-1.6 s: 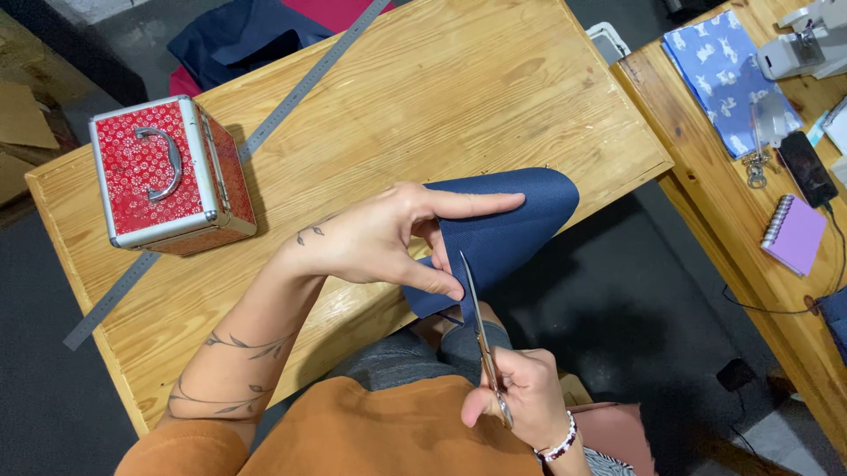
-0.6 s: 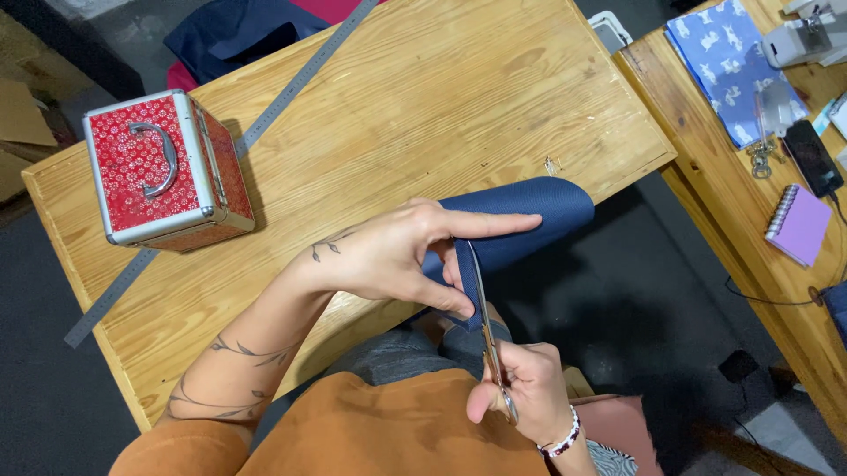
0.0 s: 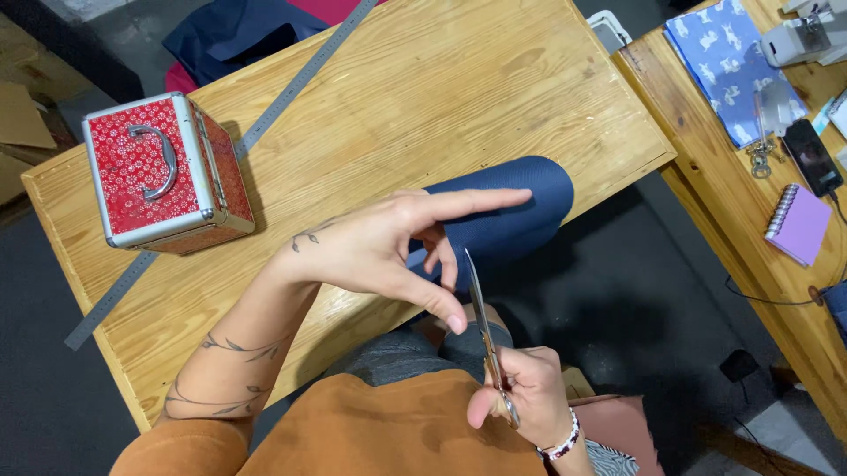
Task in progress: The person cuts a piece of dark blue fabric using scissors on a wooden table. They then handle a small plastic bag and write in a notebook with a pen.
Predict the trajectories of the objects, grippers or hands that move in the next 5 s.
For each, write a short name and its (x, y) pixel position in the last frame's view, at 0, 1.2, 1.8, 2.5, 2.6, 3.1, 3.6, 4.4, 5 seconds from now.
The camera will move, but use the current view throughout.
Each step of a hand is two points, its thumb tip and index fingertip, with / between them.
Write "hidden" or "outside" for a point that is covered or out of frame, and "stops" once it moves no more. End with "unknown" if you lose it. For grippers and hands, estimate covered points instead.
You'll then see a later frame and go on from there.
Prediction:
dark blue fabric piece: (500, 222) (504, 231) (501, 237) (499, 231) (498, 231) (475, 216) (490, 240) (487, 239) (485, 232)
left hand: (464, 332)/(529, 202) (473, 313)/(526, 206) (470, 323)/(525, 218) (467, 322)/(522, 213) (467, 322)/(522, 216) (444, 280)/(490, 192) (455, 311)/(513, 219) stops
right hand: (468, 413)/(507, 390) (481, 418)/(486, 388) (482, 429)/(486, 390) (458, 410)/(495, 387) (458, 410)/(497, 387) (465, 432)/(492, 400) (475, 437)/(478, 393) (461, 421)/(476, 388) (448, 407)/(488, 383)

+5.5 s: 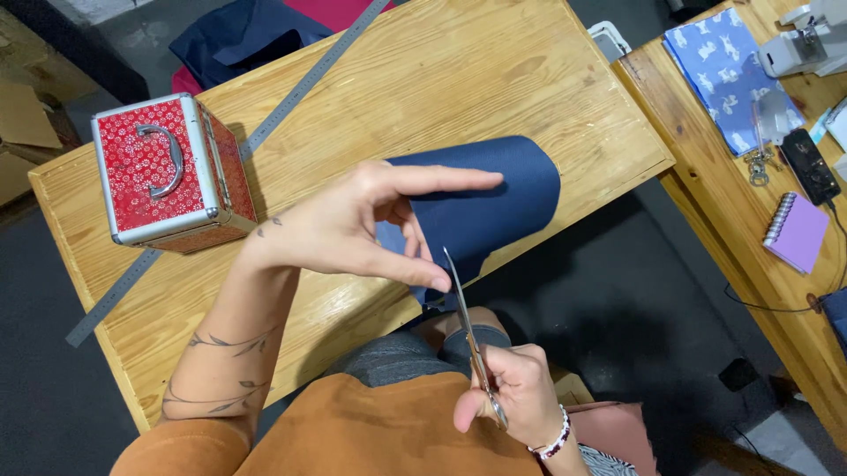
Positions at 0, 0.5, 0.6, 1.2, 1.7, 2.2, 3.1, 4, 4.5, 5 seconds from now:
dark blue fabric piece: (482, 212) (488, 230) (492, 236) (490, 234) (487, 233) (467, 210) (481, 241) (473, 240) (493, 247) (493, 243)
left hand: (442, 293)/(492, 185) (452, 294)/(504, 213) (455, 299)/(508, 215) (457, 304)/(511, 218) (457, 304)/(511, 217) (436, 272)/(480, 192) (446, 302)/(500, 224) (442, 304)/(495, 223) (454, 333)/(524, 198) (456, 347)/(503, 172)
right hand: (454, 419)/(491, 392) (469, 429)/(478, 388) (470, 428)/(478, 386) (464, 417)/(481, 385) (452, 406)/(491, 382) (454, 425)/(488, 392) (458, 421)/(476, 387) (434, 402)/(483, 382) (459, 417)/(471, 383) (454, 416)/(468, 386)

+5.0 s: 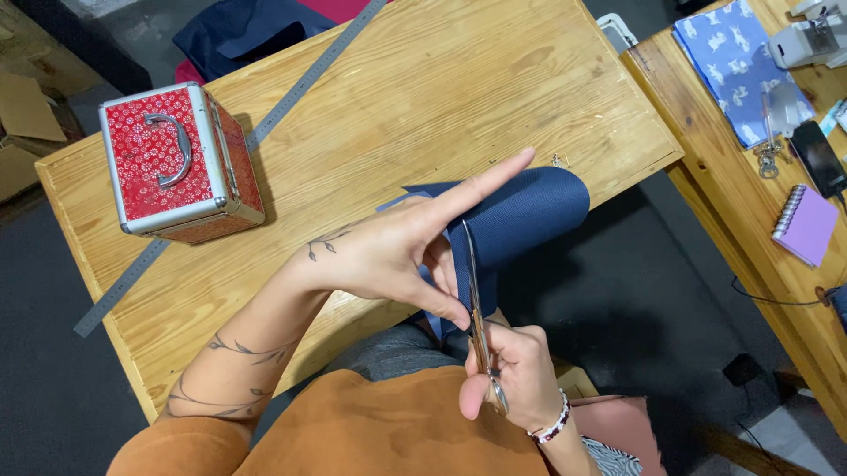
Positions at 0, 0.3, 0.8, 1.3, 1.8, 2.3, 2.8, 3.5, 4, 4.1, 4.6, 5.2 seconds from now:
metal scissors: (480, 331) (476, 332) (471, 332) (464, 350) (461, 343) (463, 335) (462, 330) (468, 331) (466, 325) stops
dark blue fabric piece: (508, 227) (501, 230) (491, 236) (435, 191) (457, 206) (458, 199) (457, 197) (476, 220) (470, 213) (469, 213) (438, 203) (463, 228)
left hand: (470, 333)/(519, 155) (465, 338)/(509, 148) (460, 342)/(497, 151) (412, 267)/(453, 154) (423, 289)/(476, 172) (430, 285)/(480, 164) (432, 282)/(480, 159) (446, 303)/(500, 190) (448, 301)/(497, 186) (445, 302)/(498, 185) (407, 259)/(454, 179) (426, 281)/(482, 206)
right hand: (465, 403)/(477, 374) (453, 404)/(479, 375) (442, 403)/(479, 377) (446, 431)/(472, 396) (449, 422)/(467, 383) (443, 412)/(475, 378) (437, 400)/(480, 372) (454, 406)/(473, 376) (445, 393)/(483, 369) (442, 390)/(484, 370) (442, 405)/(480, 376) (451, 401)/(468, 369)

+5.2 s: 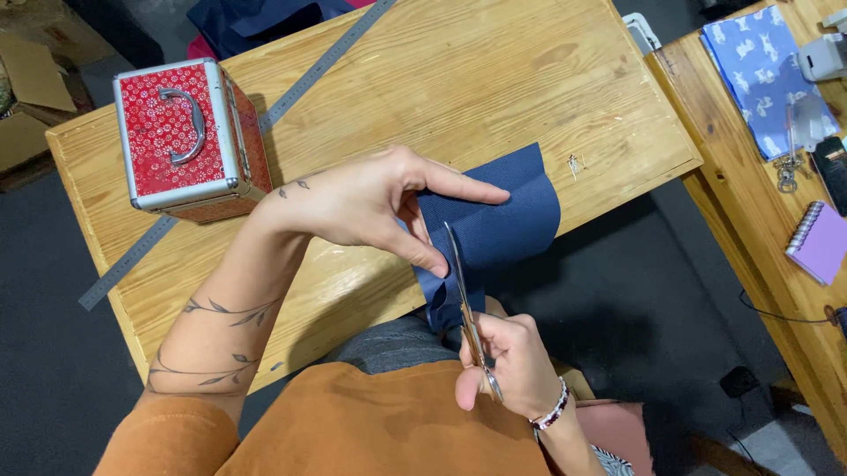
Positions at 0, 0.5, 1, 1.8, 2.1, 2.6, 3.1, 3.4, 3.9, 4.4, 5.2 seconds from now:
metal scissors: (470, 323) (471, 321) (470, 317) (457, 323) (454, 320) (453, 312) (450, 307) (450, 305) (474, 281) (493, 202) (500, 206)
dark blue fabric piece: (484, 225) (489, 226) (480, 224) (449, 224) (454, 224) (461, 231) (460, 228) (457, 226) (451, 226) (449, 224) (352, 171)
thin dark blue fabric offcut strip: hidden hidden hidden hidden hidden hidden hidden hidden (407, 230) (403, 215) (468, 171)
left hand: (443, 276)/(506, 203) (446, 285)/(512, 207) (448, 285)/(511, 206) (406, 246)/(469, 191) (406, 259)/(470, 197) (415, 259)/(479, 208) (411, 258)/(474, 205) (412, 255)/(473, 202) (409, 247)/(467, 191) (401, 225)/(446, 180) outside
right hand: (457, 398)/(475, 367) (458, 394)/(473, 364) (450, 389)/(483, 363) (439, 394)/(487, 372) (447, 397)/(474, 364) (450, 390)/(469, 358) (442, 383)/(473, 352) (439, 376)/(475, 350) (479, 329)/(483, 334) (503, 230)/(502, 226) (534, 212)/(532, 218)

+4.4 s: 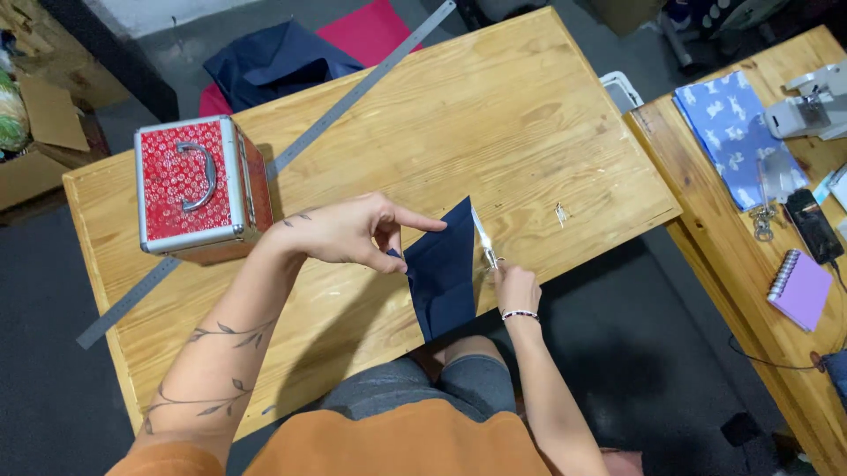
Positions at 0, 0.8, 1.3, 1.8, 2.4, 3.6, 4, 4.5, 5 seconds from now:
dark blue fabric piece: (443, 271) (353, 217) (391, 183) (431, 175) (395, 232) (513, 158) (798, 296) outside outside
thin dark blue fabric offcut strip: (400, 262) (463, 218) (427, 187) (554, 104) hidden hidden hidden hidden hidden
left hand: (398, 272)/(441, 230) (195, 63)/(113, 46) (415, 176)/(378, 122) (444, 164)/(429, 150) (342, 248)/(303, 266) (527, 89)/(507, 104) (728, 333)/(720, 319) outside (710, 346)/(706, 337)
right hand: (497, 272)/(496, 269) (525, 258)/(523, 263) (427, 202)/(428, 194) (583, 81)/(584, 76) (542, 150)/(536, 142) (512, 199)/(516, 182) outside outside outside

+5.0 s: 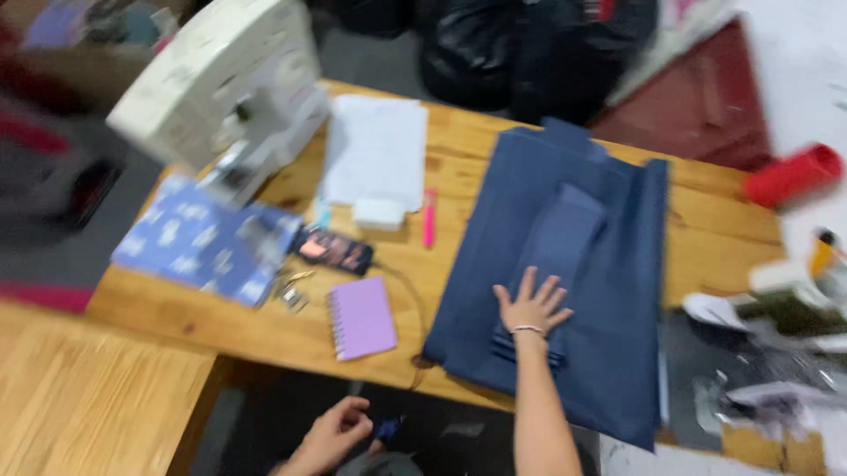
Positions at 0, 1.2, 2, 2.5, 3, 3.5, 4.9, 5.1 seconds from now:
left hand: (369, 425)/(369, 408) outside outside outside (102, 467)/(108, 462) (112, 469)/(116, 468) outside outside
right hand: (498, 286)/(535, 269) outside outside outside/(94, 448) (57, 470)/outside outside outside outside

